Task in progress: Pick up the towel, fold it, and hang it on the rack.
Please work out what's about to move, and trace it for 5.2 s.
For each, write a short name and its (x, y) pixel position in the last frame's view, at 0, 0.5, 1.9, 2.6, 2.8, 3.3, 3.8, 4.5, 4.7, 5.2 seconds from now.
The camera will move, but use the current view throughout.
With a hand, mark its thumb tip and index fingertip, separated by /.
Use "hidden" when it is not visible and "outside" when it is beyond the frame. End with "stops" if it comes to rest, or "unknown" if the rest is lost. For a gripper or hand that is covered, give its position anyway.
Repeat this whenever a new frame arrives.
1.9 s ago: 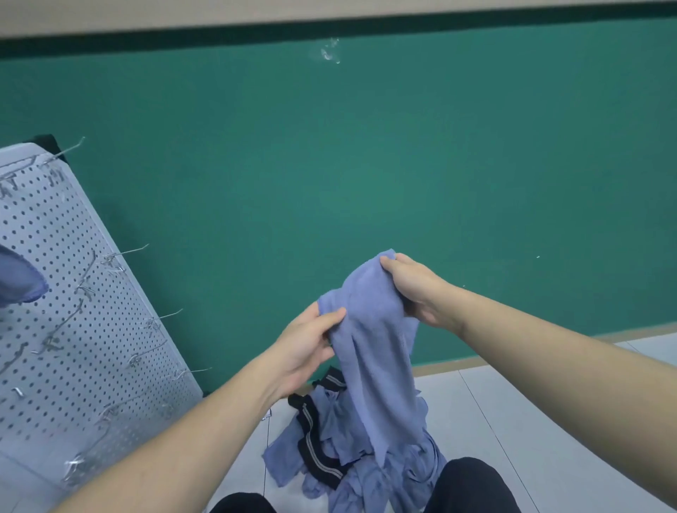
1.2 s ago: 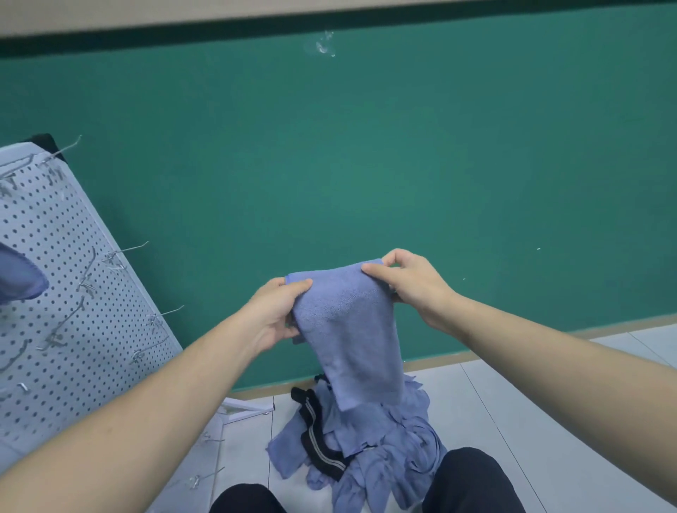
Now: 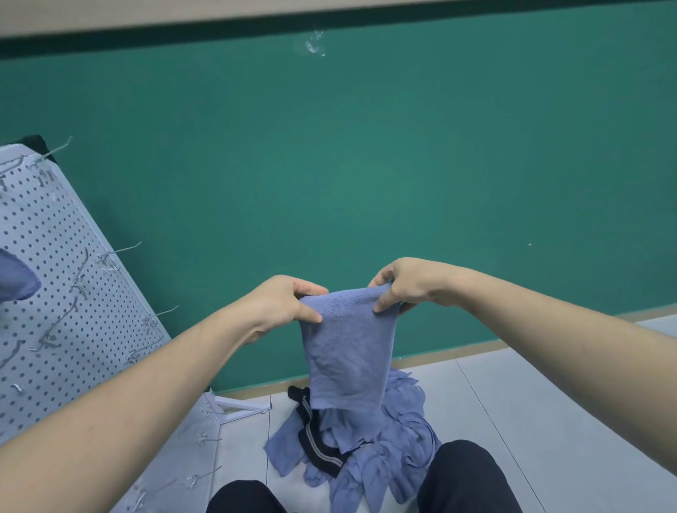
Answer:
lavender-blue towel: (349, 347) (351, 346) (344, 347) (340, 299) (346, 303) (319, 295) (297, 322) (240, 315) (223, 302) (201, 288)
left hand: (318, 322)/(330, 301) (312, 283)/(312, 290) (331, 258)/(320, 272) (315, 237)/(314, 235) (313, 228)/(313, 224) (259, 223)/(261, 223) (182, 334)/(209, 300) (212, 354)/(230, 318) (198, 302)/(205, 302) (192, 291)/(194, 302)
right hand: (375, 310)/(368, 297) (366, 270)/(362, 283) (333, 275)/(339, 279) (344, 316)/(350, 280) (333, 333)/(334, 295) (356, 342)/(361, 333) (342, 303)/(340, 303) (254, 270)/(252, 269) (231, 251)/(227, 251) (223, 237)/(206, 242)

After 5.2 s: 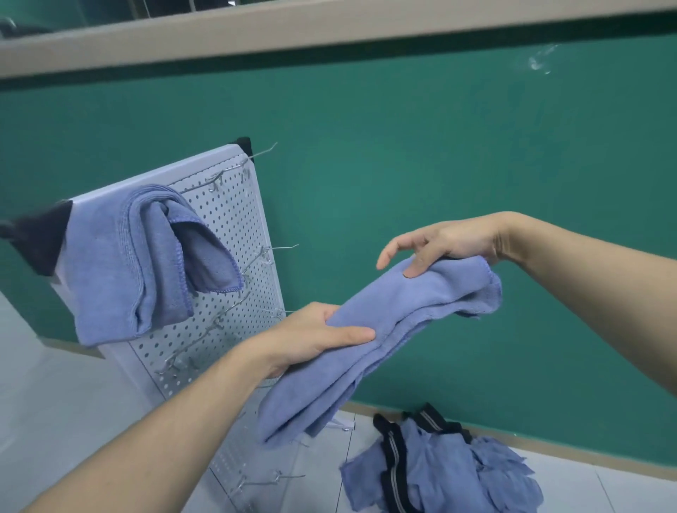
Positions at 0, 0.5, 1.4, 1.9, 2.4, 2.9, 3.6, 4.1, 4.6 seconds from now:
lavender-blue towel: (376, 328) (309, 272) (243, 191) (228, 196) (227, 225) (235, 229) (227, 239) (234, 257) (232, 240)
left hand: (376, 336)/(367, 342) (339, 212)/(351, 238) (223, 143)/(252, 107) (192, 155)/(215, 117) (207, 175)/(237, 156) (216, 184)/(226, 148) (199, 202)/(213, 163) (250, 198)/(258, 161) (435, 357)/(427, 339)
right hand: (409, 277)/(383, 273) (360, 267)/(336, 216) (274, 125)/(267, 116) (246, 144)/(235, 130) (259, 178)/(249, 180) (236, 168)/(243, 188) (214, 193)/(210, 185) (290, 241)/(287, 230) (492, 349)/(486, 346)

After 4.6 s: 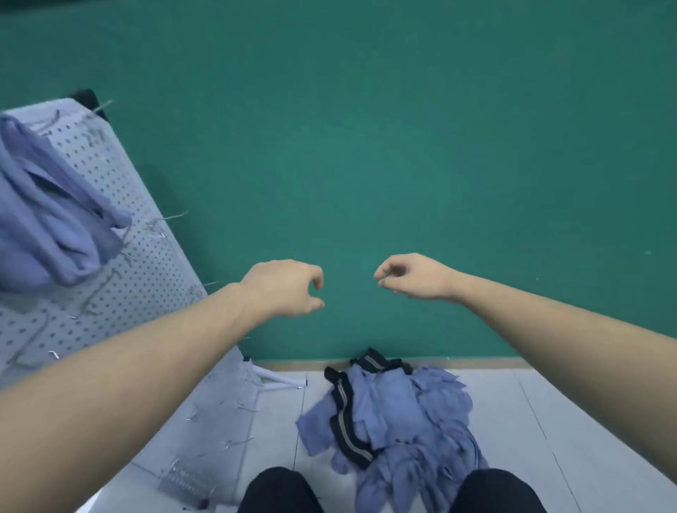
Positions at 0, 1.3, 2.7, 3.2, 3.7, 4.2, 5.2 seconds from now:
lavender-blue towel: (397, 407) (391, 401) (367, 313) (384, 329) (399, 322) (390, 329) (366, 328)
left hand: (325, 301)/(321, 285) (374, 415)/(377, 416) (363, 255)/(361, 247) (370, 215)/(335, 232) (337, 245)/(310, 248) (312, 220)/(271, 225) (366, 168)/(371, 168)
right hand: (383, 283)/(378, 281) (403, 407)/(409, 406) (416, 233)/(427, 237) (380, 226)/(383, 205) (450, 135)/(463, 172) (472, 137)/(493, 180) (372, 162)/(380, 184)

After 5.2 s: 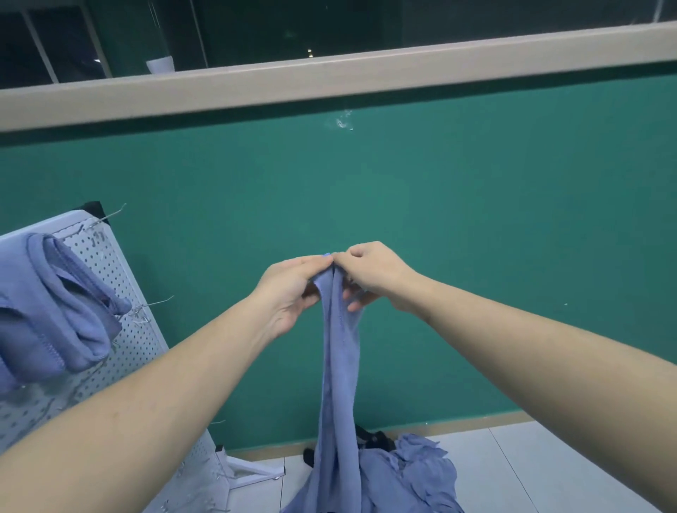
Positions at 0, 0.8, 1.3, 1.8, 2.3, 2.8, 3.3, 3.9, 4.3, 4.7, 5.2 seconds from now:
lavender-blue towel: (340, 381) (343, 365) (346, 373) (336, 370) (322, 372) (318, 375) (330, 374) (354, 383) (347, 398) (349, 367) (350, 372)
left hand: (332, 261)/(335, 261) (321, 256)/(321, 255) (333, 273)/(339, 256) (307, 263)/(320, 255) (286, 272)/(317, 269) (280, 275)/(305, 267) (284, 278)/(289, 256) (335, 317)/(340, 311) (308, 296)/(322, 309) (323, 321)/(329, 320) (309, 303)/(313, 306)
right hand: (336, 257)/(343, 272) (330, 254)/(324, 273) (343, 256)/(330, 282) (353, 305)/(351, 298) (335, 290)/(346, 289) (356, 296)/(372, 288) (352, 257)/(343, 275) (358, 251)/(342, 293) (343, 324)/(339, 326) (348, 313)/(353, 322) (365, 298)/(373, 302)

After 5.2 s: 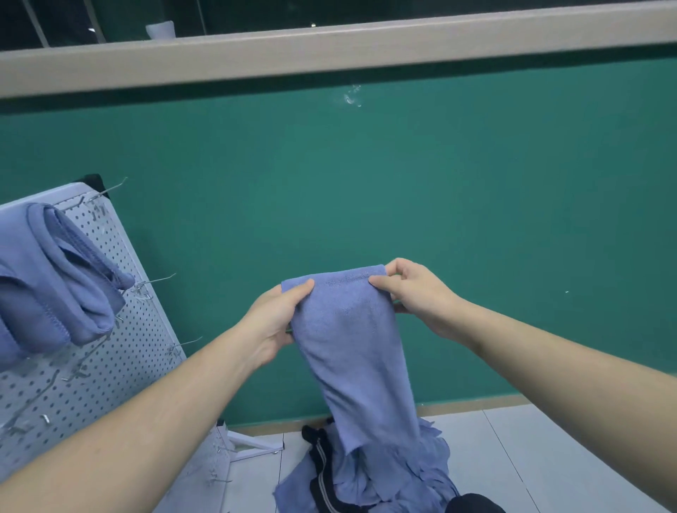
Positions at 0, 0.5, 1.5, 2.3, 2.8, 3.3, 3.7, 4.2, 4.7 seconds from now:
lavender-blue towel: (354, 351) (354, 347) (350, 366) (348, 361) (359, 346) (350, 371) (368, 348) (360, 352) (348, 340)
left hand: (315, 282)/(318, 285) (326, 297)/(309, 270) (319, 301)/(319, 283) (318, 315)/(332, 308) (326, 283)/(328, 286) (332, 290)/(325, 297) (339, 291)/(329, 295) (349, 268)/(335, 280) (352, 277)/(345, 272)
right hand: (371, 278)/(379, 282) (393, 273)/(382, 273) (386, 305)/(380, 284) (383, 304)/(381, 306) (385, 264)/(377, 270) (354, 305)/(368, 296) (358, 292)/(374, 290) (353, 279)/(352, 291) (360, 306)/(365, 283)

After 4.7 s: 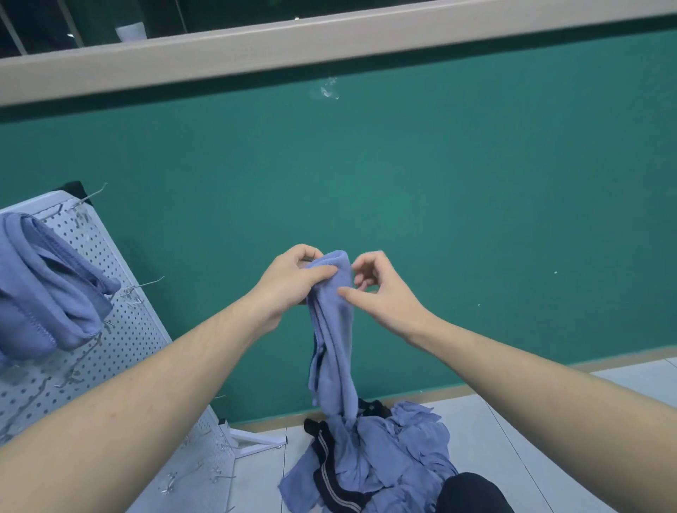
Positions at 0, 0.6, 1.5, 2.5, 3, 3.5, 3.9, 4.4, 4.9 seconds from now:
lavender-blue towel: (332, 330) (320, 299) (281, 313) (241, 277) (162, 248) (112, 223) (103, 210) (76, 210) (59, 224)
left hand: (333, 269)/(326, 264) (285, 221)/(272, 216) (213, 239)/(212, 226) (210, 288)/(202, 277) (148, 234)/(131, 203) (103, 189)/(70, 177) (58, 155)/(51, 158) (45, 169)/(56, 178) (25, 195)/(41, 175)
right hand: (342, 296)/(346, 274) (332, 349)/(333, 328) (288, 335)/(295, 324) (244, 270)/(239, 260) (160, 219)/(159, 200) (108, 177)/(83, 166) (104, 174)/(98, 167) (64, 174)/(61, 164) (54, 185)/(39, 174)

